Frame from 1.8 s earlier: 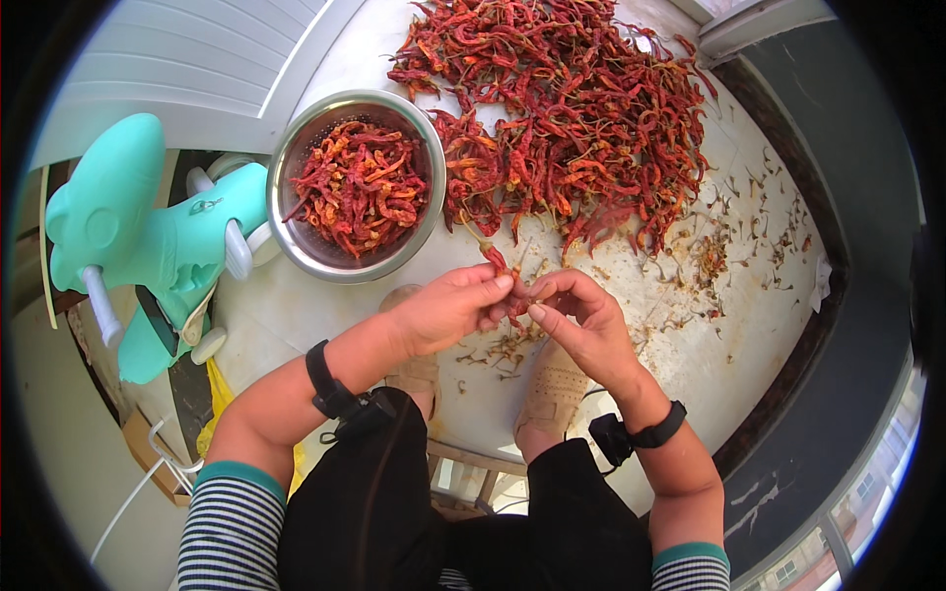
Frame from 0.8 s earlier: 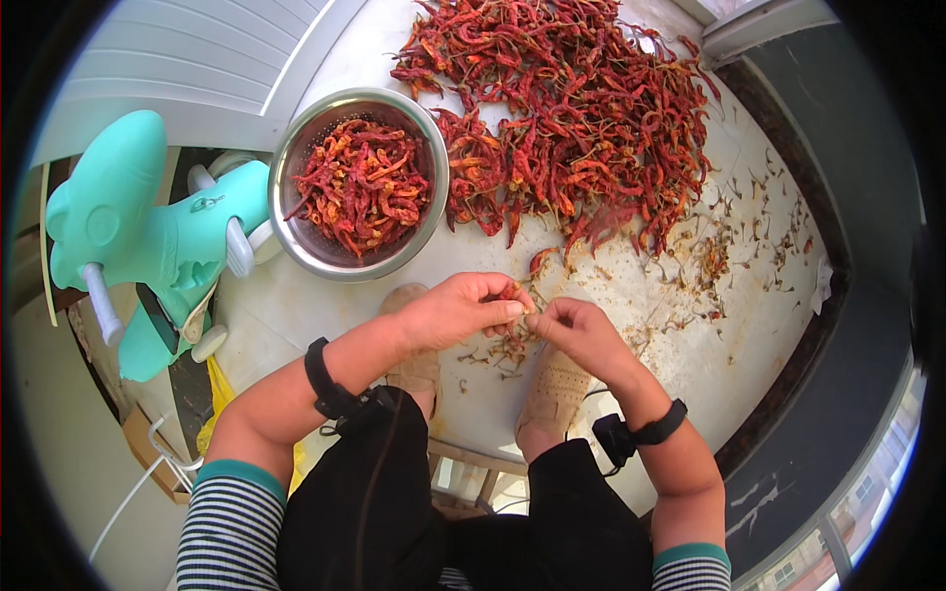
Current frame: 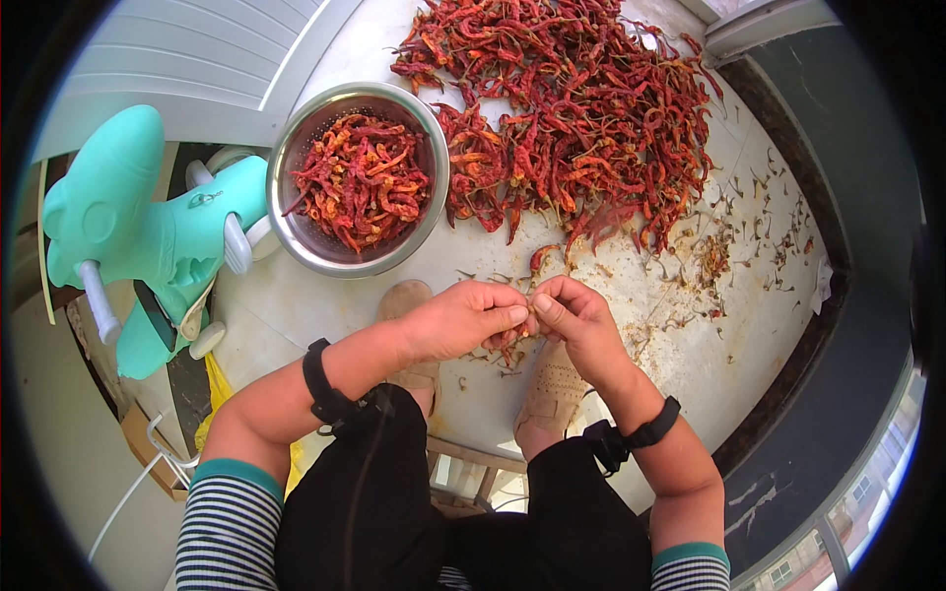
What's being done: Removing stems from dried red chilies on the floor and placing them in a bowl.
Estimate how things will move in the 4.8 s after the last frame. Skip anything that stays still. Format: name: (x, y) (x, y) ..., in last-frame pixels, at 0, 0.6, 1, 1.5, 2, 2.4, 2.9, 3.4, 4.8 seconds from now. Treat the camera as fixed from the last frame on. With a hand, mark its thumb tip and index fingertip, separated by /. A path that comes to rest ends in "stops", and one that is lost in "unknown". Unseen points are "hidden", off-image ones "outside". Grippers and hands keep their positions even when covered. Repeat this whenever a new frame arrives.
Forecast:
curved red-orange dried chili: (538, 259) (538, 259) (528, 282) (515, 311) (514, 303) (506, 317) (455, 243) hidden hidden
left hand: (522, 318)/(528, 335) (445, 254)/(449, 245) (378, 204)/(371, 168) (503, 298)/(518, 293) (509, 310)/(513, 302) (506, 319)/(518, 315) (451, 256)/(456, 234) (361, 229)/(360, 207) (527, 257)/(542, 235)
right hand: (538, 302)/(531, 306) (531, 334)/(550, 339) (542, 283)/(534, 272) (523, 304)/(519, 287) (526, 301)/(521, 299) (544, 298)/(534, 310) (525, 349)/(532, 344) (538, 328)/(546, 330) (628, 241)/(664, 195)

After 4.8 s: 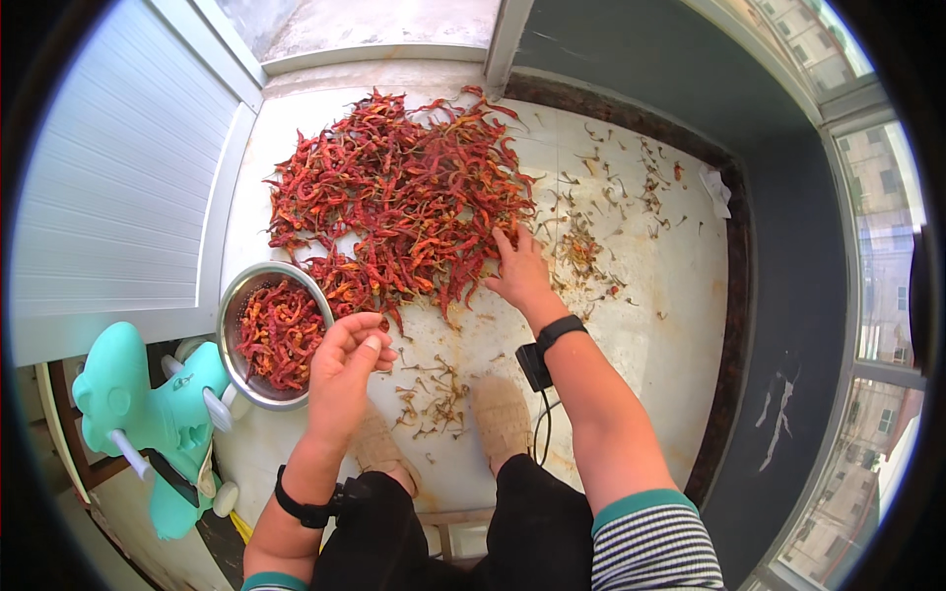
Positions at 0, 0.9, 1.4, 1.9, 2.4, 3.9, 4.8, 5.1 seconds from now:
small dried red chili: hidden hidden hidden hidden hidden (392, 336) (408, 345) (391, 339)
left hand: (370, 343)/(376, 324) (333, 333)/(343, 322) (289, 331)/(296, 318) (277, 336)/(283, 325) (279, 332)/(285, 321) (396, 347)/(405, 333) (405, 356)/(414, 348) (379, 348)/(398, 334)
right hand: (493, 284)/(500, 231) (428, 289)/(399, 245) (444, 318)/(413, 274) (375, 326)/(350, 313) (444, 307)/(426, 296) (397, 341)/(394, 327) (424, 322)/(424, 336) (429, 321)/(429, 333)

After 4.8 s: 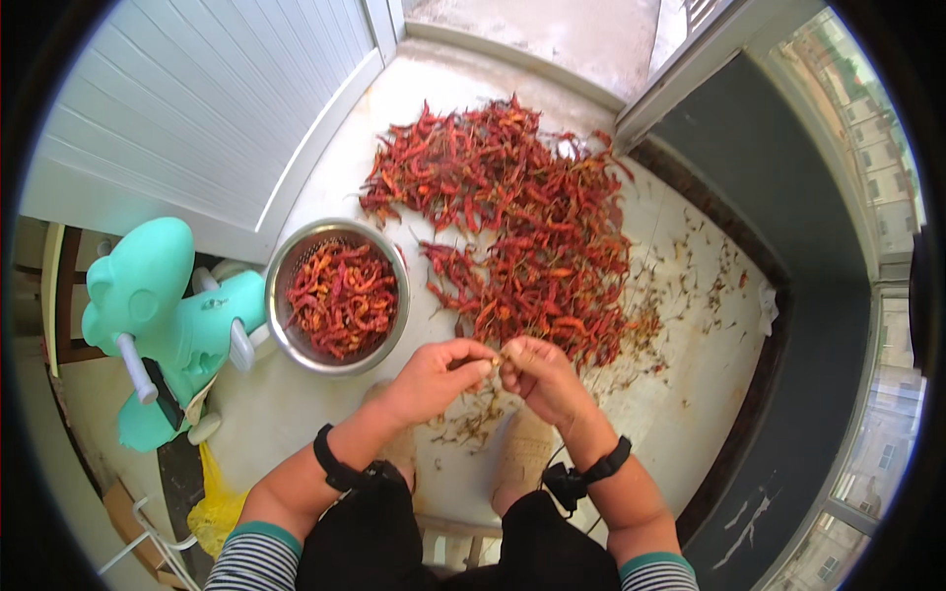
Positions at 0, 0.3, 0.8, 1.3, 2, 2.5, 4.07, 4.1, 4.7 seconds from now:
long thin dried red chili: hidden hidden hidden hidden (463, 377) (444, 391) (409, 385) (408, 387) hidden
left hand: (485, 372)/(494, 366) (464, 355)/(483, 347) (344, 314)/(347, 303) (405, 336)/(401, 318) (464, 362)/(478, 362) (465, 369)/(473, 367) (438, 346)/(448, 349) (434, 343)/(446, 346) (355, 303)/(346, 277)
right hand: (515, 346)/(508, 358) (520, 347)/(514, 357) (506, 387)/(507, 378) (486, 353)/(479, 344) (487, 424)/(459, 409) (487, 389)/(490, 368) (490, 422)/(494, 425) (489, 435)/(497, 433) (500, 392)/(494, 386)

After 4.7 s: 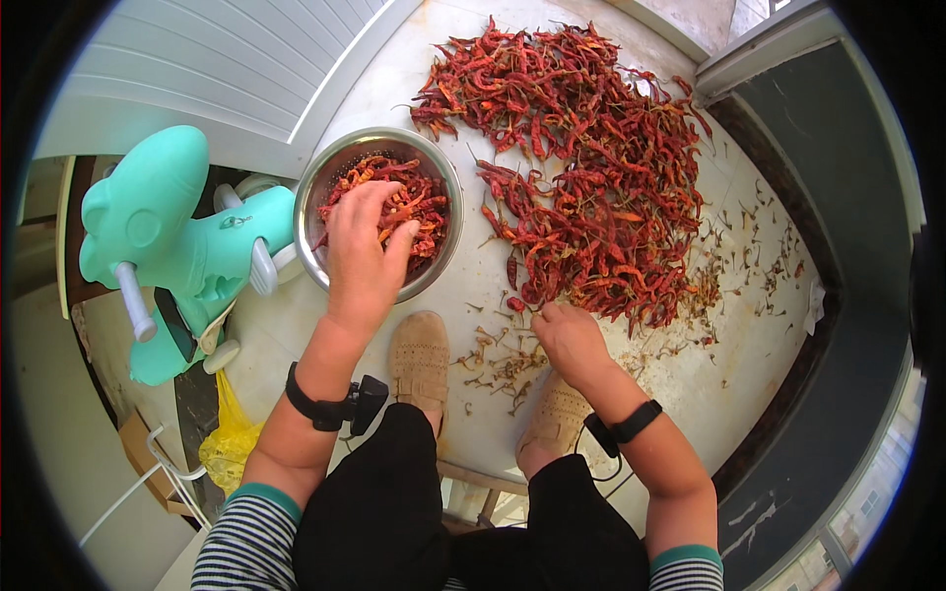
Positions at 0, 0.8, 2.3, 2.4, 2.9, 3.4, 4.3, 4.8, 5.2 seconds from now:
short plump red chili: (516, 304) (533, 314) (517, 309) (516, 314) (521, 322) (519, 330) hidden hidden hidden
dark maroon dried chili: (513, 272) (513, 272) (513, 272) (513, 272) (513, 272) (513, 272) (513, 272) (514, 280) (494, 298)
left hand: (399, 222)/(391, 191) (498, 319)/(506, 300) (512, 313)/(524, 309) (511, 315)/(523, 314) (513, 325)/(527, 329) (511, 331)/(527, 337) (409, 263)/(405, 232) (455, 272)/(455, 254) (481, 302)/(479, 293)
right hand: (548, 339)/(543, 332) (534, 326)/(537, 314) (531, 316)/(532, 315) (533, 316)/(533, 318) (542, 320)/(536, 326) (548, 326)/(542, 337) (510, 331)/(504, 317) (531, 315)/(519, 305) (496, 335)/(494, 324)

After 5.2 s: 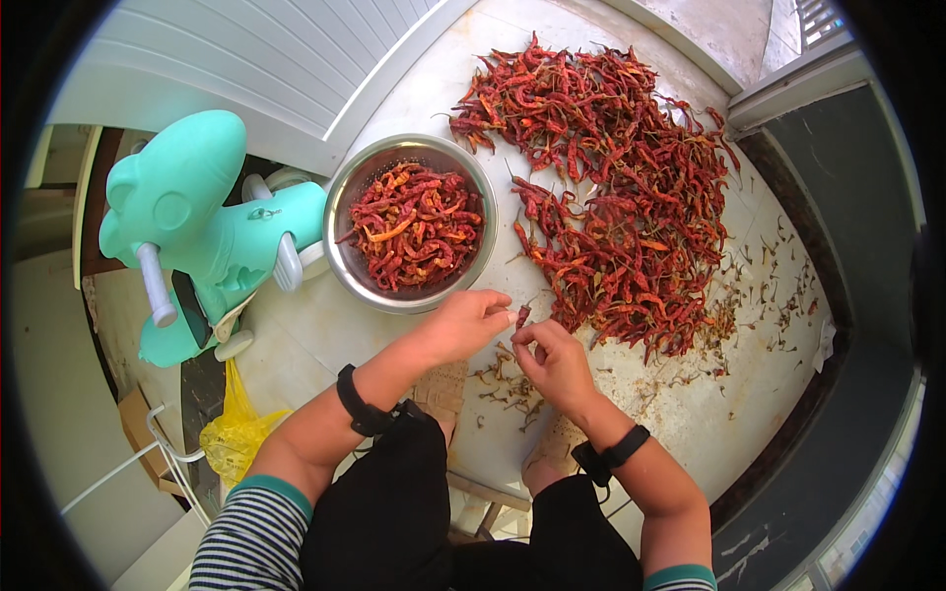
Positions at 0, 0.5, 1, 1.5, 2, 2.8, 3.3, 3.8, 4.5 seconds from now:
wrinkled dried red chili: hidden hidden hidden hidden (562, 295) (543, 319) (539, 319) (523, 315) (517, 341)
left hand: (508, 319)/(506, 309) (519, 328)/(527, 332) (523, 334)/(536, 336) (440, 251)/(446, 234) (492, 284)/(500, 264) (522, 320)/(539, 302) (527, 330)/(539, 322) (518, 310)/(531, 306) (524, 329)/(530, 336)
right hand: (519, 353)/(519, 341) (539, 322)/(540, 316) (559, 310)/(549, 320) (528, 361)/(535, 349) (556, 307)/(571, 305) (555, 317)/(533, 315) (568, 305)/(549, 298) (598, 301)/(588, 295) (549, 317)/(543, 319)

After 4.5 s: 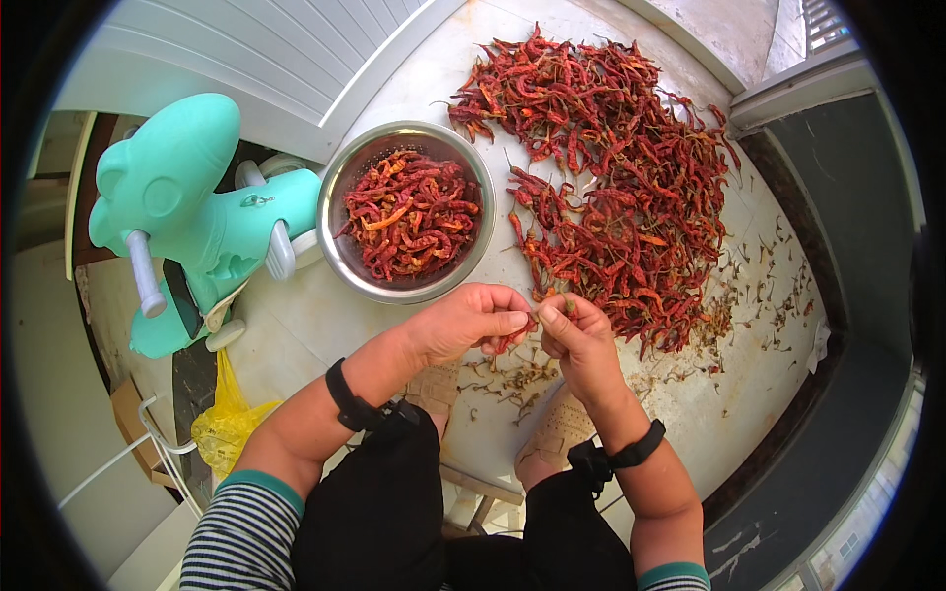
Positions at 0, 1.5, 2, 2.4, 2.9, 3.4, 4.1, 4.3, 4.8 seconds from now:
curved dried red chili: hidden hidden (490, 350) (515, 334) (519, 330) (517, 333) hidden hidden hidden
left hand: (521, 321)/(526, 329) (420, 252)/(439, 229) (465, 281)/(466, 261) (523, 317)/(535, 323) (527, 328)/(535, 327) (515, 343)/(516, 343) (430, 258)/(428, 245) (419, 253)/(419, 237) (489, 322)/(497, 312)
right hand: (546, 310)/(540, 312) (501, 363)/(504, 359) (513, 341)/(507, 328) (530, 333)/(531, 319) (535, 330)/(539, 318) (529, 335)/(529, 340) (500, 371)/(511, 369) (510, 370)/(515, 363) (548, 329)/(541, 310)

